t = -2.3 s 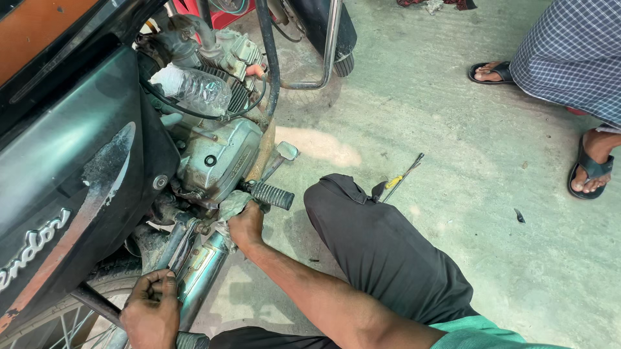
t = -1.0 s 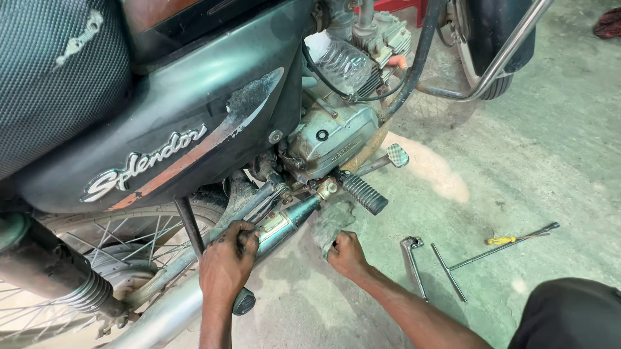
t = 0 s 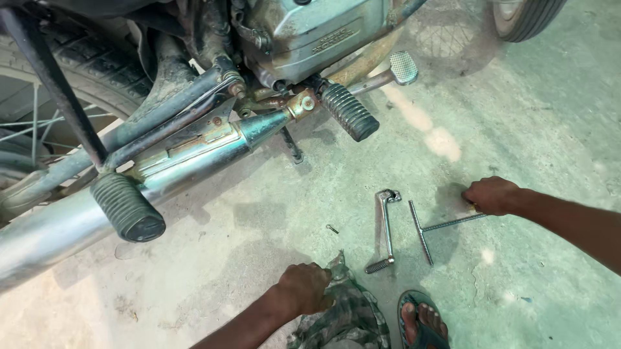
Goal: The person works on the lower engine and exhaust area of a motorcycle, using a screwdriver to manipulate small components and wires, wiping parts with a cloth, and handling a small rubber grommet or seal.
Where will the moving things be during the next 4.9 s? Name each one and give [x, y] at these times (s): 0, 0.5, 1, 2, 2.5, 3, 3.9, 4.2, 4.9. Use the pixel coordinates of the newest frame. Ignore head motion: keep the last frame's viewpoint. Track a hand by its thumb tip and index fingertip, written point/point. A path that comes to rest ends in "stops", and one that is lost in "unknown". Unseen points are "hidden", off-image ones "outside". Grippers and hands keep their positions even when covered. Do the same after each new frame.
yellow-handled screwdriver: [419, 206] [360, 206] [311, 131] [313, 146] [318, 148] [330, 169] [302, 141] [304, 140] [318, 126]
left hand: [334, 303]/[319, 285] [349, 213]/[355, 202] [303, 110]/[311, 118] [302, 108]/[311, 118] [297, 105]/[304, 111] [271, 107]/[288, 112] [294, 106]/[300, 103] [295, 107]/[298, 101] [299, 111]/[300, 102]
right hand: [469, 207]/[469, 202] [385, 229]/[379, 211] [312, 140]/[307, 138] [310, 141]/[309, 120] [314, 155]/[314, 135] [324, 177]/[324, 157] [295, 146]/[300, 122] [298, 137]/[298, 120] [314, 133]/[312, 115]

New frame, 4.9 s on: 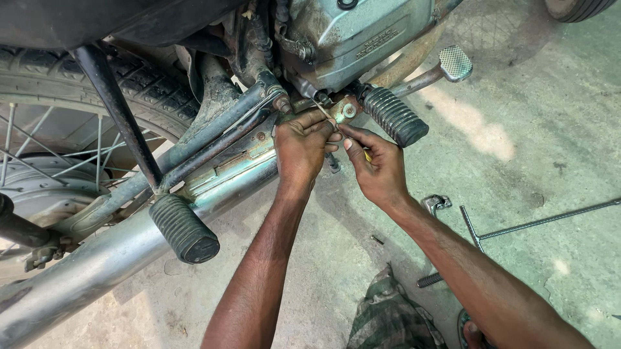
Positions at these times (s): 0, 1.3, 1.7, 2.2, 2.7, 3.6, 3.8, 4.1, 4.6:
yellow-handled screwdriver: [351, 139] [338, 133] [336, 137] [340, 152] [365, 131] [362, 132] [346, 117] [343, 105] [351, 105]
left hand: [330, 127]/[330, 117] [325, 119]/[328, 113] [327, 122]/[330, 113] [327, 128]/[330, 122] [338, 103]/[344, 106] [309, 94]/[338, 100] [311, 97]/[342, 96] [316, 93]/[345, 92] [333, 91]/[341, 101]
right hand: [348, 146]/[343, 128] [334, 145]/[329, 123] [336, 146]/[331, 124] [336, 157]/[338, 134] [361, 132]/[353, 116] [357, 137]/[352, 119] [354, 141]/[355, 128] [360, 130]/[356, 120] [366, 115]/[352, 107]

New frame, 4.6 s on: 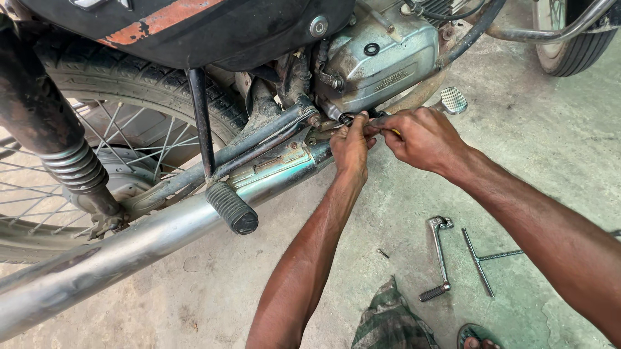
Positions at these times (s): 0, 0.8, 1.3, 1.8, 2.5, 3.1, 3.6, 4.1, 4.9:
green striped cloth: [391, 319] [391, 319] [391, 319] [391, 319] [391, 319] [391, 319] [396, 329] [419, 271] [360, 212]
yellow-handled screwdriver: [378, 126] [379, 117] [376, 120] [397, 122] [465, 207] [541, 285] [494, 290] [426, 236] [406, 202]
small black rubber seal: [345, 119] [345, 119] [345, 119] [349, 120] [348, 129] [375, 261] hidden hidden [385, 269]
left hand: [363, 114]/[369, 123] [349, 140]/[339, 129] [354, 140]/[342, 124] [353, 135]/[343, 128] [352, 132]/[352, 124] [370, 265]/[364, 254] [395, 285]/[387, 280] [402, 263]/[394, 249] [357, 155]/[351, 162]
right hand: [391, 136]/[379, 128] [403, 127]/[392, 122] [390, 129]/[381, 122] [406, 127]/[391, 120] [494, 214]/[475, 211] [552, 274]/[551, 275] [503, 300]/[500, 299] [419, 267]/[428, 256] [413, 220]/[402, 197]

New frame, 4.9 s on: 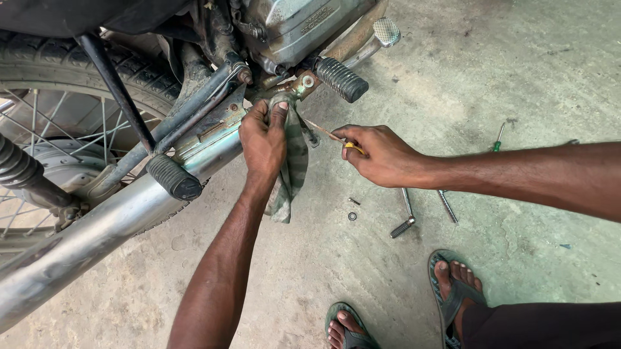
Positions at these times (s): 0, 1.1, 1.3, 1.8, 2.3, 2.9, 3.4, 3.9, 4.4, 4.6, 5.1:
green striped cloth: [289, 155] [290, 114] [291, 103] [290, 96] [285, 119] [276, 117] [288, 126] [314, 132] [311, 140] [314, 135] [296, 112]
yellow-handled screwdriver: [342, 142] [312, 109] [315, 106] [311, 98] [305, 108] [308, 108] [334, 139] [377, 154] stops
green-handled screwdriver: [498, 142] [498, 142] [498, 142] [498, 142] [498, 142] [498, 142] [498, 142] [498, 142] [500, 131] [399, 150] [311, 100]
left hand: [282, 102]/[281, 112] [263, 100]/[261, 88] [268, 102]/[269, 90] [281, 93]/[278, 83] [281, 99]/[280, 96] [276, 90]/[273, 89] [273, 90]/[274, 90] [272, 106]/[272, 108] [278, 98]/[279, 98] [287, 93]/[287, 90] [278, 93]/[282, 83]
right hand: [346, 156]/[337, 138] [308, 117]/[305, 99] [309, 107]/[306, 89] [313, 105]/[310, 93] [304, 107]/[295, 97] [306, 113]/[305, 100] [338, 147]/[333, 141] [404, 164]/[405, 162] [496, 136]/[507, 133] [401, 156]/[403, 144] [311, 105]/[309, 93]

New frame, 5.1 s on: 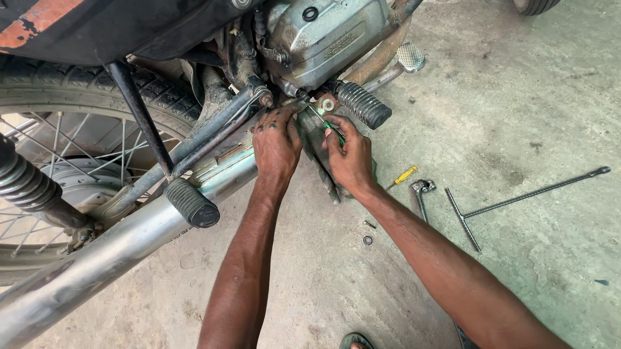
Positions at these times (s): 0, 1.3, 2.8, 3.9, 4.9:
green striped cloth: [318, 150] [315, 170] [310, 132] [301, 110] [321, 161]
green-handled screwdriver: [328, 127] [314, 113] [326, 131] [306, 105] [320, 121]
left hand: [294, 120]/[298, 109] [312, 135]/[303, 114] [290, 113]/[297, 99] [293, 110]/[294, 98] [304, 117]/[303, 107]
right hand: [328, 132]/[325, 119] [322, 117]/[325, 114] [318, 132]/[319, 121] [308, 110]/[307, 103] [314, 122]/[311, 105]

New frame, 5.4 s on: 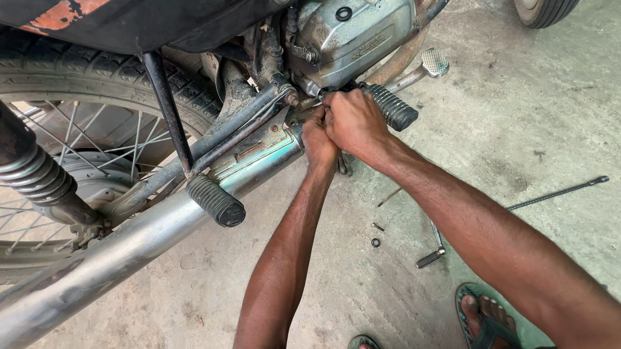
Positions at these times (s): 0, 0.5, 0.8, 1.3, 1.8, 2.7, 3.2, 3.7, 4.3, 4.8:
green striped cloth: [342, 163] [340, 160] [335, 159] [335, 103] [323, 108] [329, 177] [312, 190] [312, 178] [348, 207] [368, 200]
green-handled screwdriver: [337, 119] [330, 118] [332, 108] [330, 104] [328, 99] [378, 180] [361, 181] [371, 184] [390, 159] [398, 150]
left hand: [331, 111]/[337, 110] [325, 132]/[329, 117] [323, 126]/[332, 120] [324, 112]/[330, 104] [324, 113]/[322, 114] [290, 122]/[300, 132] [290, 124]/[287, 130] [281, 135]/[279, 140] [350, 177]/[326, 136] [339, 151]/[340, 144]
right hand: [334, 114]/[332, 112] [338, 120]/[333, 114] [336, 120]/[335, 109] [340, 117]/[336, 97] [338, 117]/[335, 99] [365, 162]/[364, 164] [340, 183]/[334, 184] [354, 179]/[355, 177] [369, 170]/[364, 163] [386, 158]/[394, 139]

